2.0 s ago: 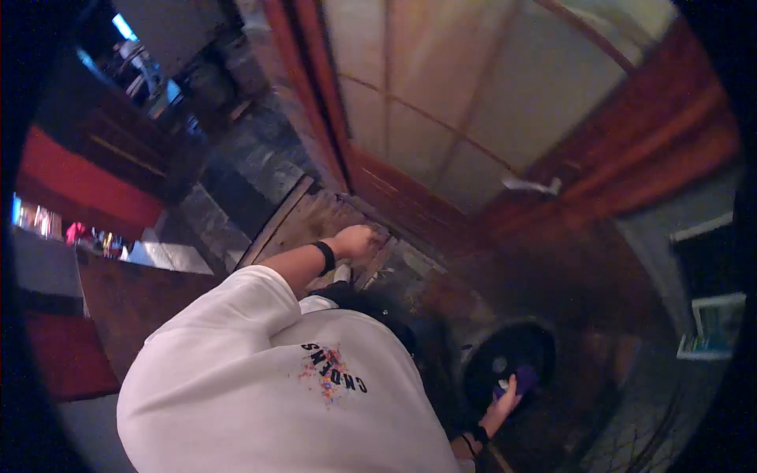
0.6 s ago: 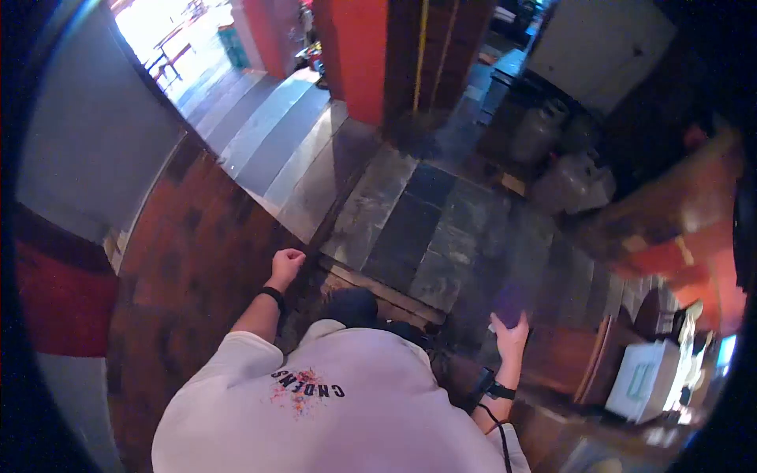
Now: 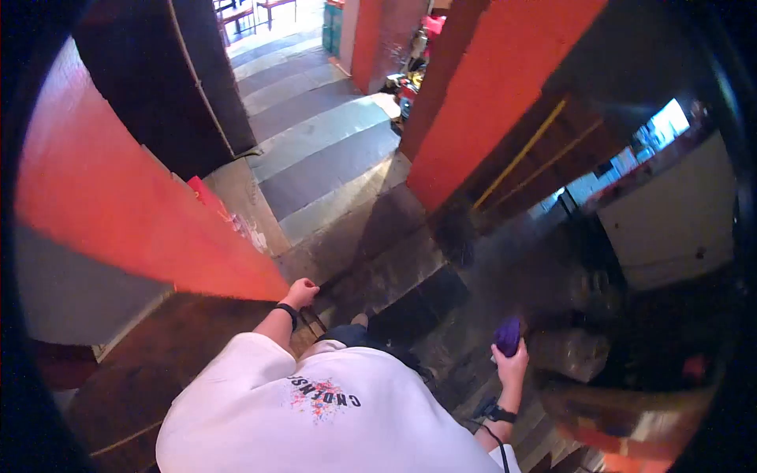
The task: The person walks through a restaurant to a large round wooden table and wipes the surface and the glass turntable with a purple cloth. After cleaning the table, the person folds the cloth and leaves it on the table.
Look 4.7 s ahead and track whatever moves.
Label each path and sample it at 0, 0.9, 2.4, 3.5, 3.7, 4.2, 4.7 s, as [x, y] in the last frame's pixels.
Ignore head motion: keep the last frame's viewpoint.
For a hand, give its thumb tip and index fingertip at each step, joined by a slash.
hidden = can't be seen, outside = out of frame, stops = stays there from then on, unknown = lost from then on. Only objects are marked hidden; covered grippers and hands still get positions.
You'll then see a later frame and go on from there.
purple cloth: [507, 337] [385, 29] outside outside outside outside outside
left hand: [318, 289]/[315, 289] [342, 58]/[337, 64] outside outside outside outside outside
right hand: [494, 345]/[509, 336] [387, 39]/[387, 37] outside outside outside outside outside

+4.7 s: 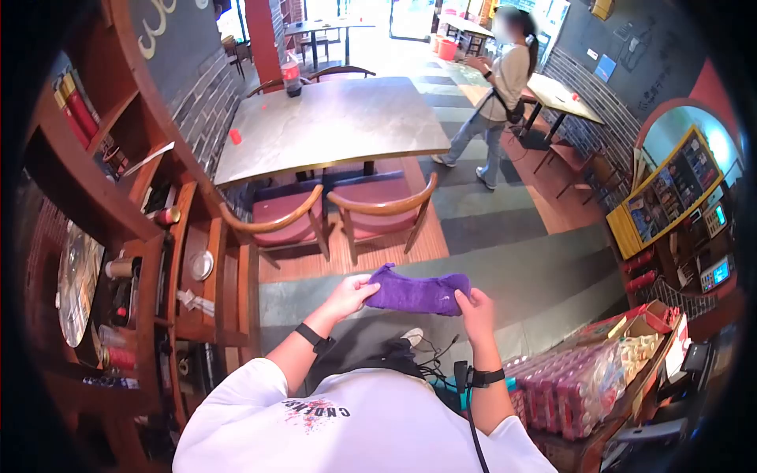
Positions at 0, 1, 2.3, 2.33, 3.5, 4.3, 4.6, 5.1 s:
purple cloth: [416, 293] [549, 173] [493, 111] [491, 108] [450, 68] [441, 34] [431, 30] [394, 22]
left hand: [378, 283]/[386, 282] [527, 161]/[530, 156] [482, 107]/[469, 101] [481, 103]/[469, 97] [437, 74]/[434, 72] [430, 37]/[428, 36] [418, 31]/[417, 30] [387, 25]/[386, 26]
right hand: [457, 291]/[455, 289] [571, 175]/[568, 175] [507, 104]/[503, 107] [505, 103]/[501, 105] [454, 56]/[452, 59] [449, 32]/[447, 32] [437, 24]/[435, 25] [400, 17]/[399, 18]

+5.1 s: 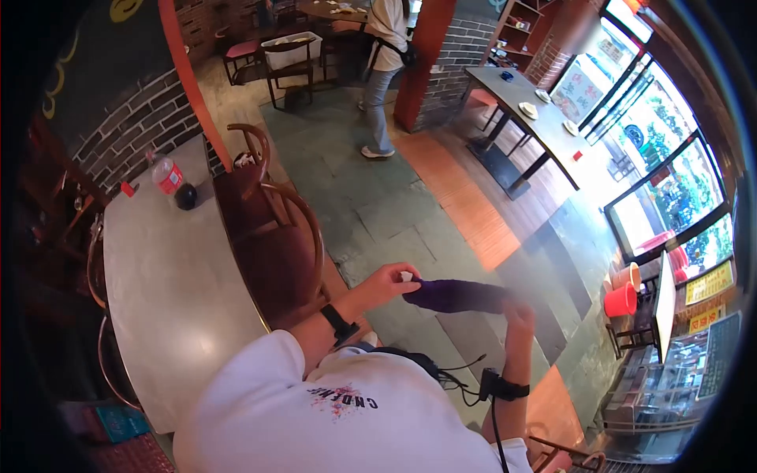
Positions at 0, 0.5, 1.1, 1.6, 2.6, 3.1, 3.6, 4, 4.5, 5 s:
purple cloth: [457, 296] [431, 186] [344, 112] [292, 77] [340, 17] [378, 17] [394, 19] [421, 15] [445, 18] [455, 16]
left hand: [416, 286]/[417, 281] [399, 190]/[396, 189] [317, 128]/[315, 129] [277, 92]/[276, 93] [292, 43]/[293, 45] [307, 49]/[307, 51] [346, 31]/[346, 33] [360, 26]/[360, 28] [396, 21]/[396, 22] [431, 18]/[431, 19]
right hand: [503, 302]/[501, 297] [464, 178]/[464, 178] [361, 91]/[363, 93] [297, 62]/[298, 66] [342, 14]/[342, 17] [386, 12]/[384, 14] [407, 13]/[406, 15] [436, 11]/[433, 11] [456, 16]/[454, 16] [463, 12]/[463, 13]

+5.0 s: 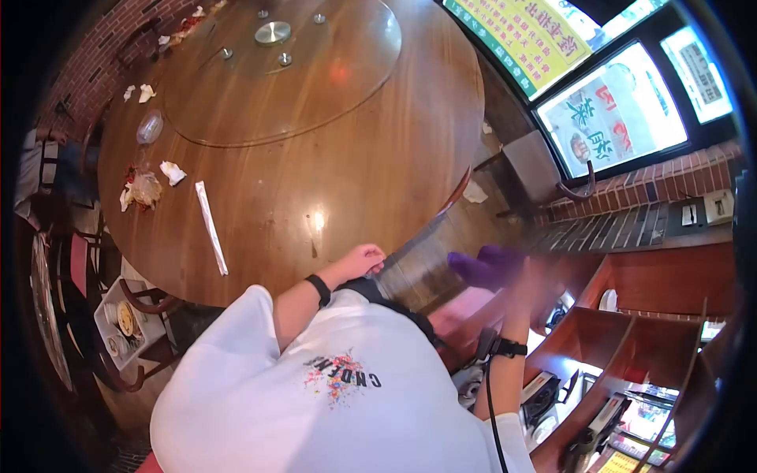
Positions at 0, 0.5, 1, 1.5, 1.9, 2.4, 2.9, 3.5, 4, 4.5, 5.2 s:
purple cloth: [485, 267] [462, 174] [468, 170] [474, 165] [433, 170] [420, 182] [433, 175] [428, 175] [413, 177] [412, 123] [417, 107]
left hand: [382, 257]/[383, 260] [395, 210]/[398, 212] [425, 211]/[425, 212] [431, 210]/[433, 211] [404, 241]/[407, 240] [398, 234]/[401, 233] [437, 167]/[423, 165] [395, 178]/[396, 181] [415, 215]/[423, 220] [393, 247]/[398, 240] [394, 237]/[392, 239]
right hand: [527, 260]/[523, 257] [466, 158]/[461, 159] [488, 140]/[478, 134] [482, 153]/[472, 149] [431, 177]/[436, 168] [428, 160]/[427, 156] [462, 145]/[458, 143] [454, 185]/[448, 180] [412, 192]/[399, 181] [400, 128]/[395, 114] [403, 109]/[403, 97]

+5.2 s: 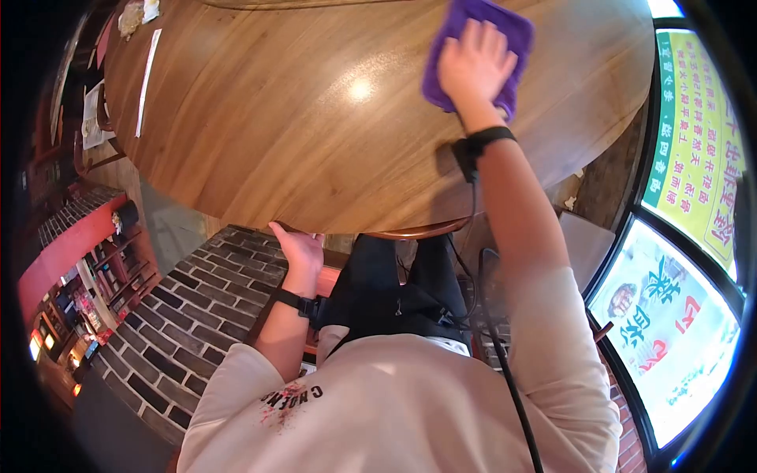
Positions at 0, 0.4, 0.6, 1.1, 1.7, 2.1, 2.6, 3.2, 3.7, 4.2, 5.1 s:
purple cloth: [479, 59] [369, 82] [402, 64] [530, 91] [612, 138] [622, 147] [500, 146] [413, 188] [574, 154] [598, 140] [539, 33]
left hand: [269, 219]/[291, 208] [267, 221]/[287, 208] [268, 220]/[288, 206] [269, 219]/[288, 206] [268, 217]/[285, 209] [269, 219]/[284, 210] [270, 218]/[284, 207] [273, 216]/[287, 206] [280, 222]/[295, 211] [344, 211]/[354, 201] [346, 220]/[347, 207]
right hand: [447, 41]/[467, 24] [341, 97]/[344, 64] [376, 71]/[379, 42] [515, 86]/[513, 74] [611, 129]/[611, 122] [623, 156]/[626, 145] [479, 163]/[476, 148] [397, 214]/[399, 204] [549, 153]/[551, 150] [584, 144]/[588, 140] [515, 36]/[520, 19]

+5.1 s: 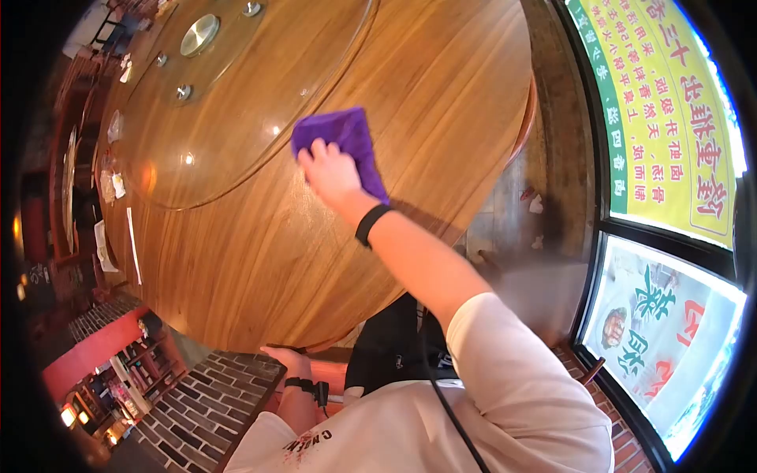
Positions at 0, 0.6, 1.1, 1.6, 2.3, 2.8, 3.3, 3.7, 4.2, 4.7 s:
purple cloth: [339, 151] [447, 114] [327, 121] [350, 111] [451, 70] [409, 97] [510, 8] [387, 105] [362, 67] [401, 39]
left hand: [260, 346]/[270, 332] [259, 347]/[266, 334] [260, 348]/[269, 333] [263, 349]/[268, 336] [263, 348]/[269, 337] [343, 334]/[358, 315] [372, 294]/[379, 279] [367, 296]/[377, 275] [366, 297]/[374, 275] [366, 301]/[370, 277]
right hand: [314, 174]/[310, 155] [424, 126]/[421, 120] [314, 135]/[309, 126] [343, 123]/[334, 110] [431, 70]/[427, 63] [397, 123]/[382, 103] [493, 0]/outside [387, 130]/[371, 123] [352, 88]/[342, 78] [386, 60]/[372, 45]

